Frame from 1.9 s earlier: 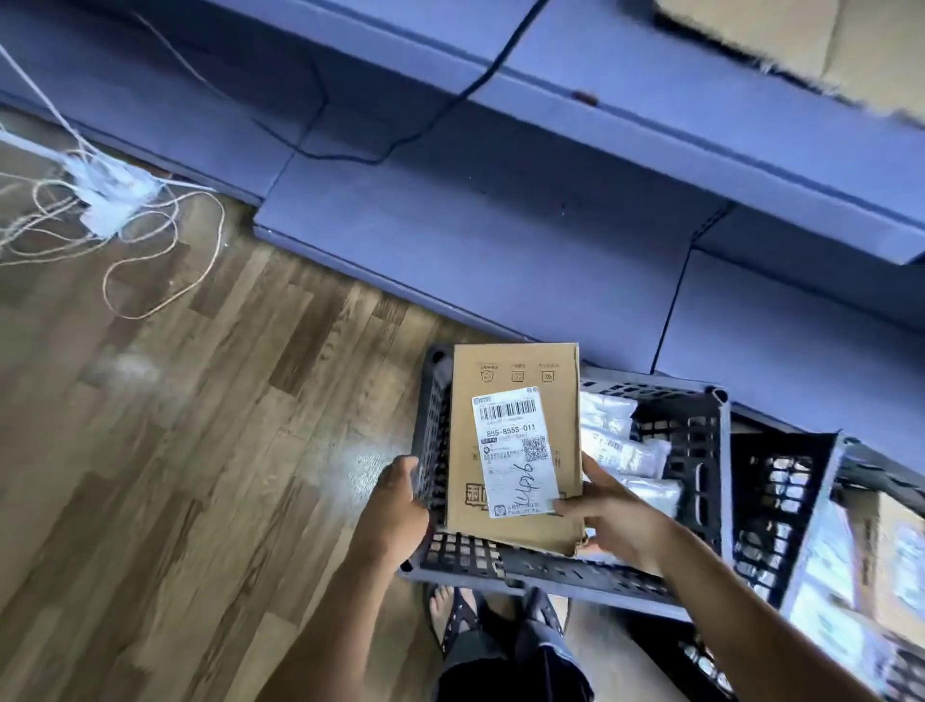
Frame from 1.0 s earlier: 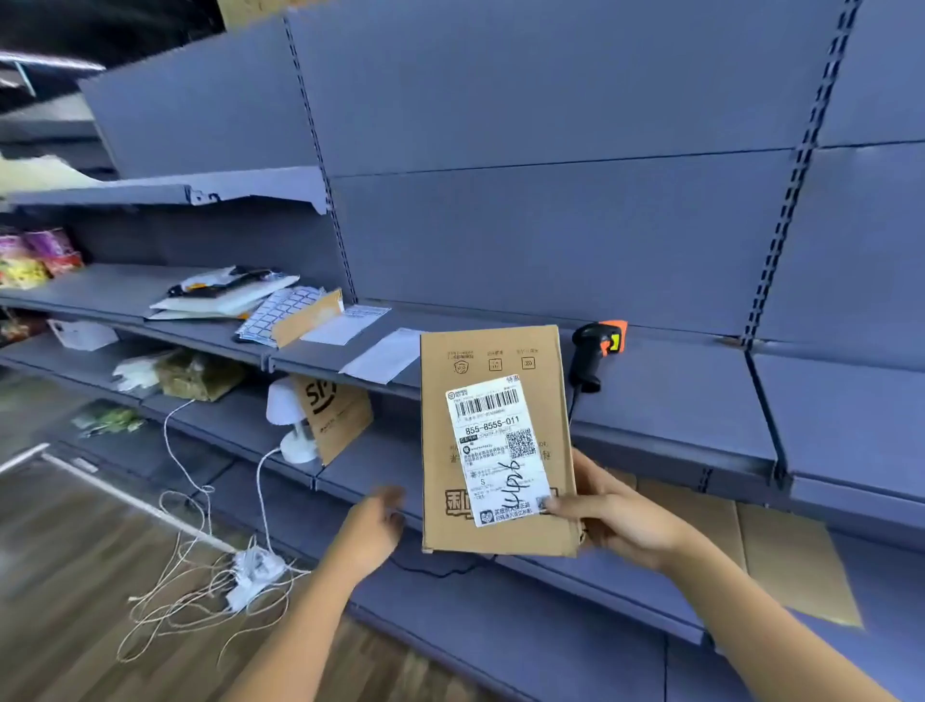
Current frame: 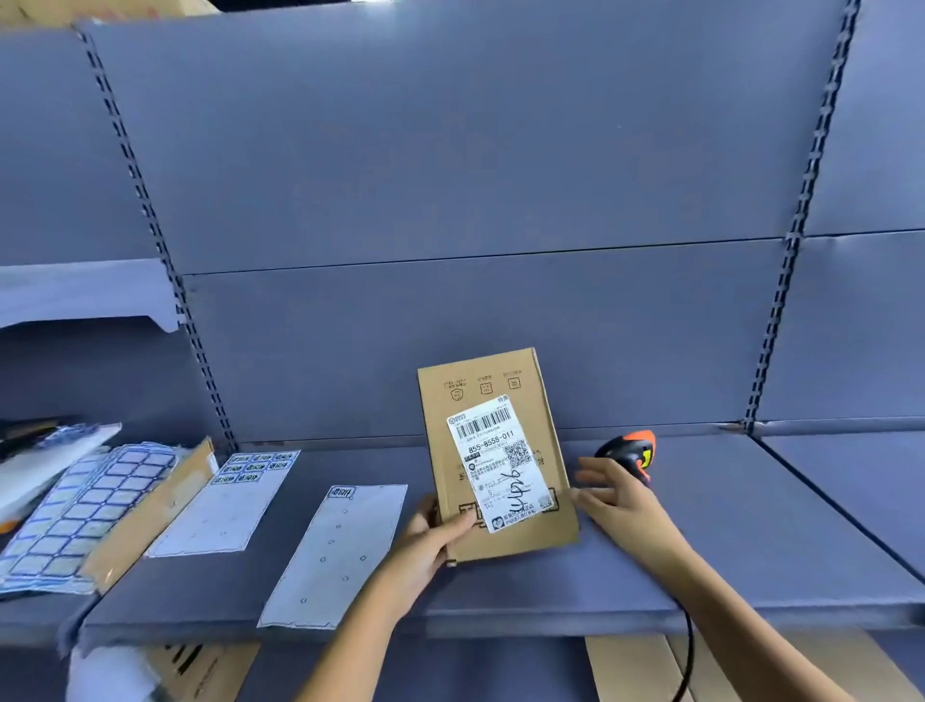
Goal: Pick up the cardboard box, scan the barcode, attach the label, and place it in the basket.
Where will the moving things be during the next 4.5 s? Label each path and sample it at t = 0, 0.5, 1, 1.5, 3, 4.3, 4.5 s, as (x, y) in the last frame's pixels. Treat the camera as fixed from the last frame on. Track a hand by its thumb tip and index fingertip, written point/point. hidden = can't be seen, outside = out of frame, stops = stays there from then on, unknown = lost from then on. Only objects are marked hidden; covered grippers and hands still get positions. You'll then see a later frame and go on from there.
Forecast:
brown cardboard box with shipping label: (496, 454) (518, 455) (525, 446) (516, 443) (524, 441) (515, 479) (515, 479)
black and orange barcode scanner: (629, 456) (629, 470) (635, 470) (577, 455) (638, 468) (659, 483) (659, 483)
nearly empty white sticker backing sheet: (335, 554) (335, 554) (335, 554) (335, 554) (335, 554) (356, 598) (355, 602)
left hand: (478, 524)/(472, 499) (489, 498)/(483, 486) (501, 491)/(494, 468) (501, 488)/(498, 477) (499, 486)/(496, 469) (365, 515)/(358, 494) (363, 511)/(361, 496)
right hand: (566, 494)/(572, 466) (623, 511)/(647, 490) (625, 503)/(649, 497) (551, 494)/(560, 489) (622, 526)/(653, 482) (367, 532)/(374, 503) (374, 533)/(370, 504)

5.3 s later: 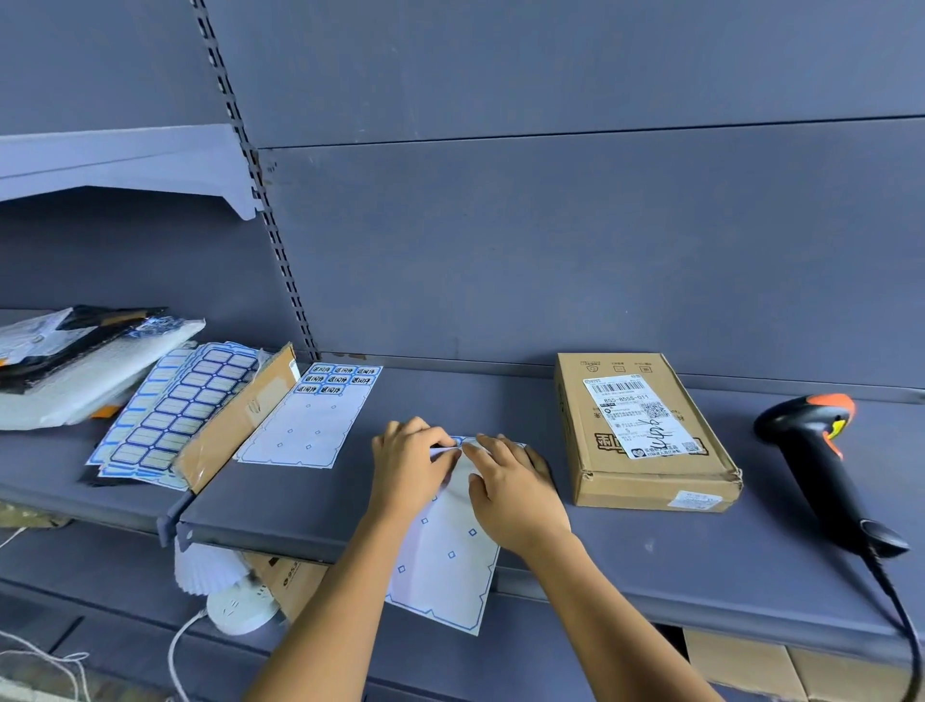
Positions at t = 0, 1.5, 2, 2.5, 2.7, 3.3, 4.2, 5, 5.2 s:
small blue-bordered sticker: (451, 446) (431, 411) (436, 415) (432, 417) (435, 413) (443, 403) (447, 424) (445, 417) (447, 410)
nearly empty white sticker backing sheet: (448, 541) (436, 516) (431, 520) (432, 515) (431, 511) (431, 500) (435, 511) stops
left hand: (454, 441)/(452, 439) (450, 445)/(450, 450) (453, 430)/(449, 441) (456, 444)/(457, 441) (454, 437)/(450, 447) (449, 419)/(434, 439) (466, 437)/(461, 439) (445, 423)/(441, 433) (434, 413)/(429, 422)
right hand: (478, 471)/(463, 440) (478, 475)/(469, 451) (478, 474)/(470, 454) (478, 475)/(476, 451) (477, 475)/(476, 452) (475, 475)/(477, 453) (474, 478)/(477, 455) stops

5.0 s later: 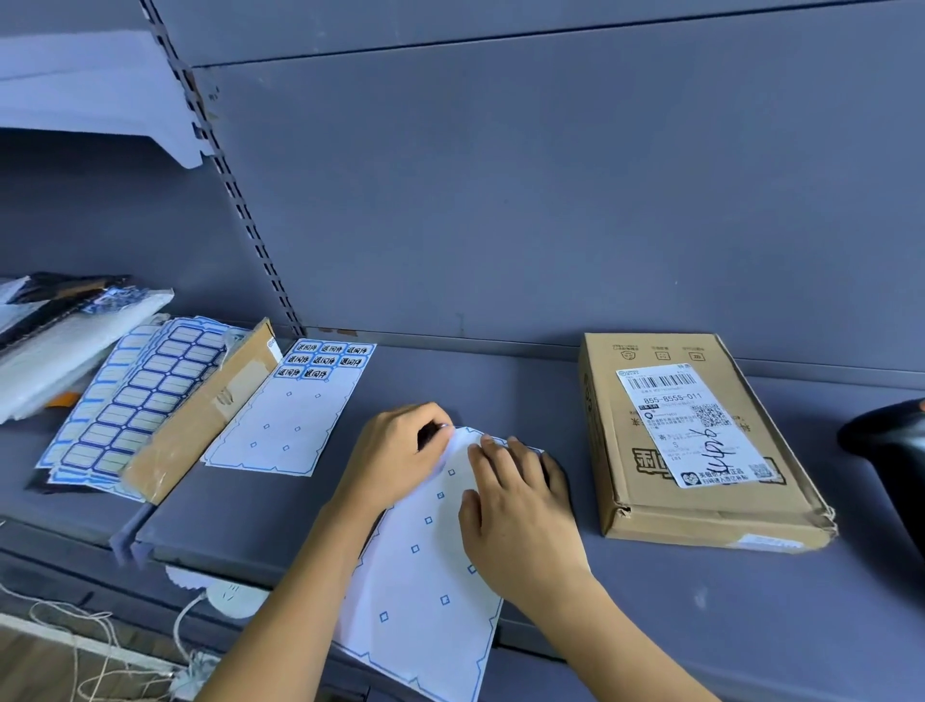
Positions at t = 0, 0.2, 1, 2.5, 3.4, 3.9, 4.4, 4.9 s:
brown cardboard box with shipping label: (695, 439) (695, 439) (695, 439) (695, 439) (695, 439) (695, 439) (695, 439) (627, 454)
small blue-bordered sticker: (441, 431) (443, 419) (478, 437) (727, 393) (719, 392) (727, 391) (701, 395) (674, 399)
nearly empty white sticker backing sheet: (431, 562) (430, 559) (451, 543) stops
left hand: (444, 424)/(441, 434) (432, 409)/(427, 421) (467, 419)/(474, 425) (449, 417)/(437, 424) (444, 418)/(438, 425) (442, 417)/(437, 424) (436, 415)/(436, 425) (439, 410)/(433, 424)
right hand: (480, 493)/(484, 466) (477, 493)/(484, 466) (501, 430)/(518, 475) (744, 380)/(769, 403) (721, 381)/(708, 406) (734, 410)/(712, 435) (699, 383)/(697, 409) (620, 423)/(632, 414)

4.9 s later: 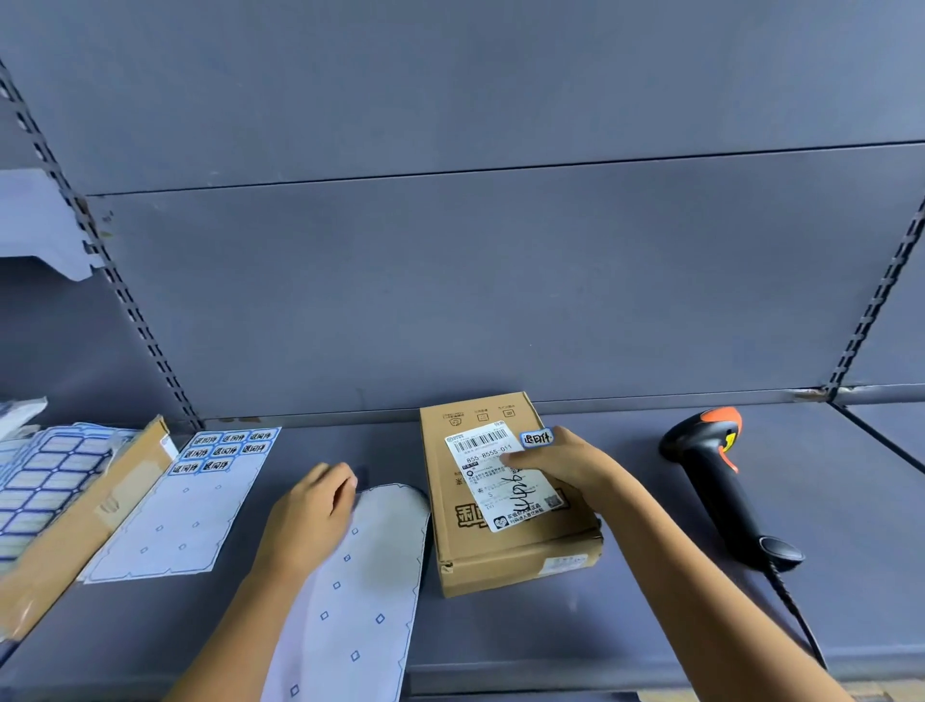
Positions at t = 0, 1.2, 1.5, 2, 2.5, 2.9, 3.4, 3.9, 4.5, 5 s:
brown cardboard box with shipping label: (506, 489) (567, 466) outside hidden hidden hidden hidden hidden outside outside
small blue-bordered sticker: (536, 437) (627, 420) outside hidden hidden hidden hidden hidden outside outside
left hand: (344, 480)/(339, 495) (457, 434)/(470, 453) (620, 569)/(627, 607) unknown
right hand: (499, 464)/(511, 456) (589, 462)/(605, 417) outside unknown

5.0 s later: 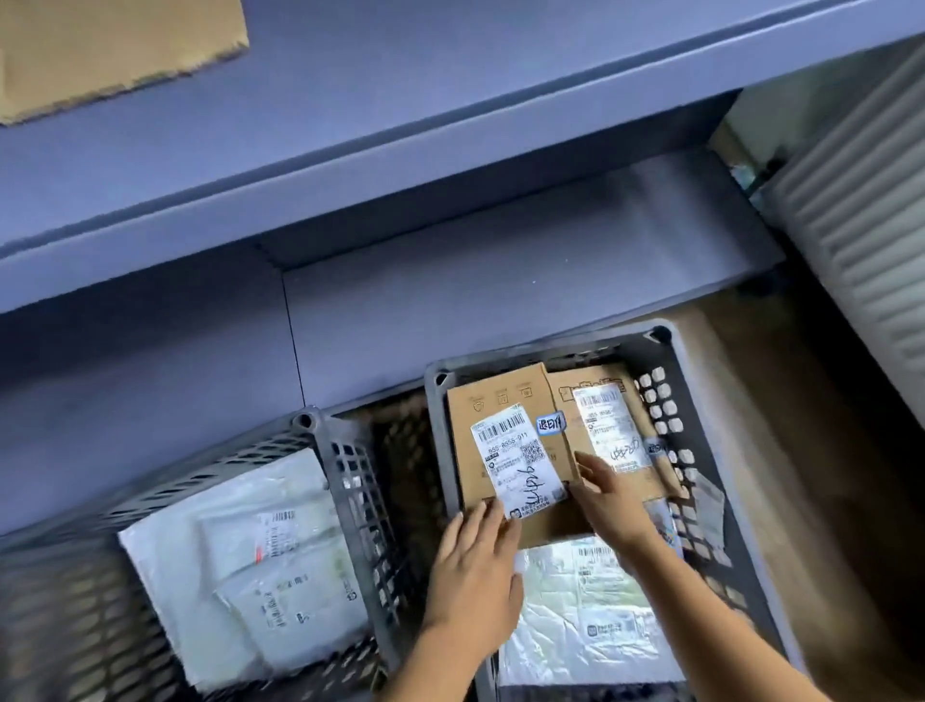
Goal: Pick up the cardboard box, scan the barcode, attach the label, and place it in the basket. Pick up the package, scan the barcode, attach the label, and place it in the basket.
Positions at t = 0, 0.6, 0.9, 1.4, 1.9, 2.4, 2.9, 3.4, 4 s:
brown cardboard box with shipping label: (516, 456) (509, 460) (507, 454) (506, 478) (506, 478) (506, 478) (506, 478) hidden hidden
small blue-bordered sticker: (549, 423) (545, 437) (543, 439) (539, 440) (539, 440) (539, 440) hidden hidden hidden
white padded mailer package: (296, 604) (296, 604) (296, 604) (296, 604) (296, 604) (243, 586) outside hidden hidden
left hand: (520, 595)/(513, 565) (522, 548)/(508, 500) (516, 540)/(503, 496) (296, 644)/(248, 600) (304, 696)/(270, 655) outside/(196, 697) outside unknown
right hand: (570, 488)/(565, 457) (549, 543)/(530, 504) (514, 514)/(510, 490) (313, 618)/(304, 592) (326, 581)/(295, 525) (251, 579)/(260, 529) outside unknown

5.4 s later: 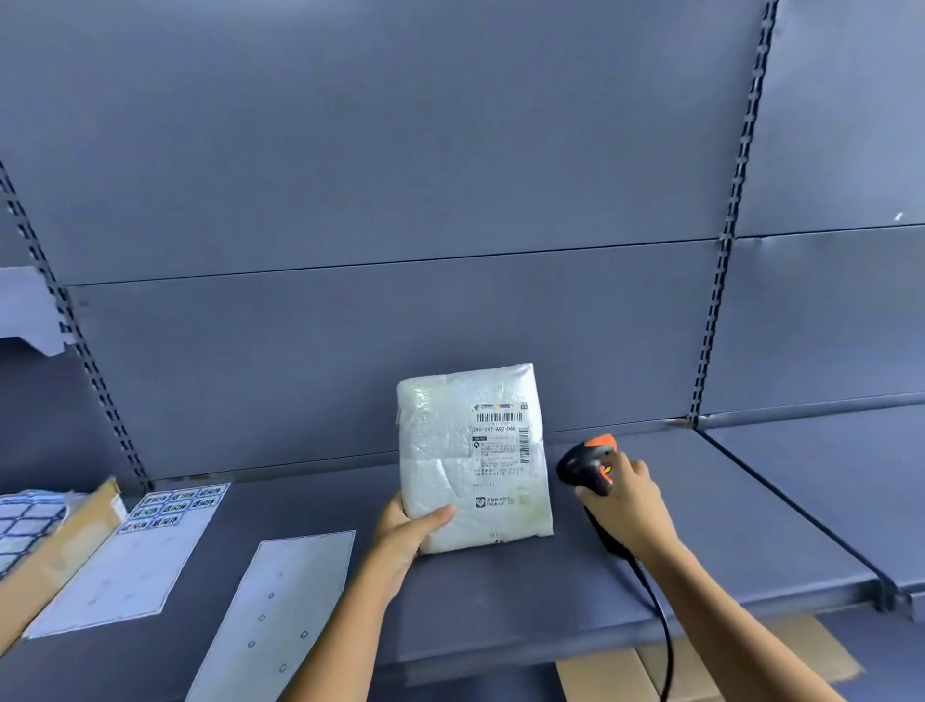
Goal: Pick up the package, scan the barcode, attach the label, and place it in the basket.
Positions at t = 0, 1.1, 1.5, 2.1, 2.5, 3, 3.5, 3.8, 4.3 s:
black and orange barcode scanner: (596, 478) (533, 443) (530, 439) (601, 454) (592, 458) (599, 474) stops
white padded mailer package: (473, 457) (462, 442) (462, 444) (466, 444) (466, 443) (414, 494) (362, 528) (358, 533) (355, 534)
left hand: (465, 513)/(445, 487) (453, 488)/(440, 467) (452, 488)/(439, 466) (450, 490)/(437, 467) (450, 490)/(437, 469) (357, 485)/(362, 523) (256, 605)/(280, 586) (248, 596)/(273, 580) (240, 600)/(260, 549)
right hand: (581, 491)/(600, 470) (520, 448)/(525, 440) (517, 444)/(523, 437) (600, 482)/(613, 466) (550, 478)/(567, 447) (446, 492)/(440, 491) (391, 510)/(393, 509) (387, 519)/(397, 512) (378, 526)/(405, 489)

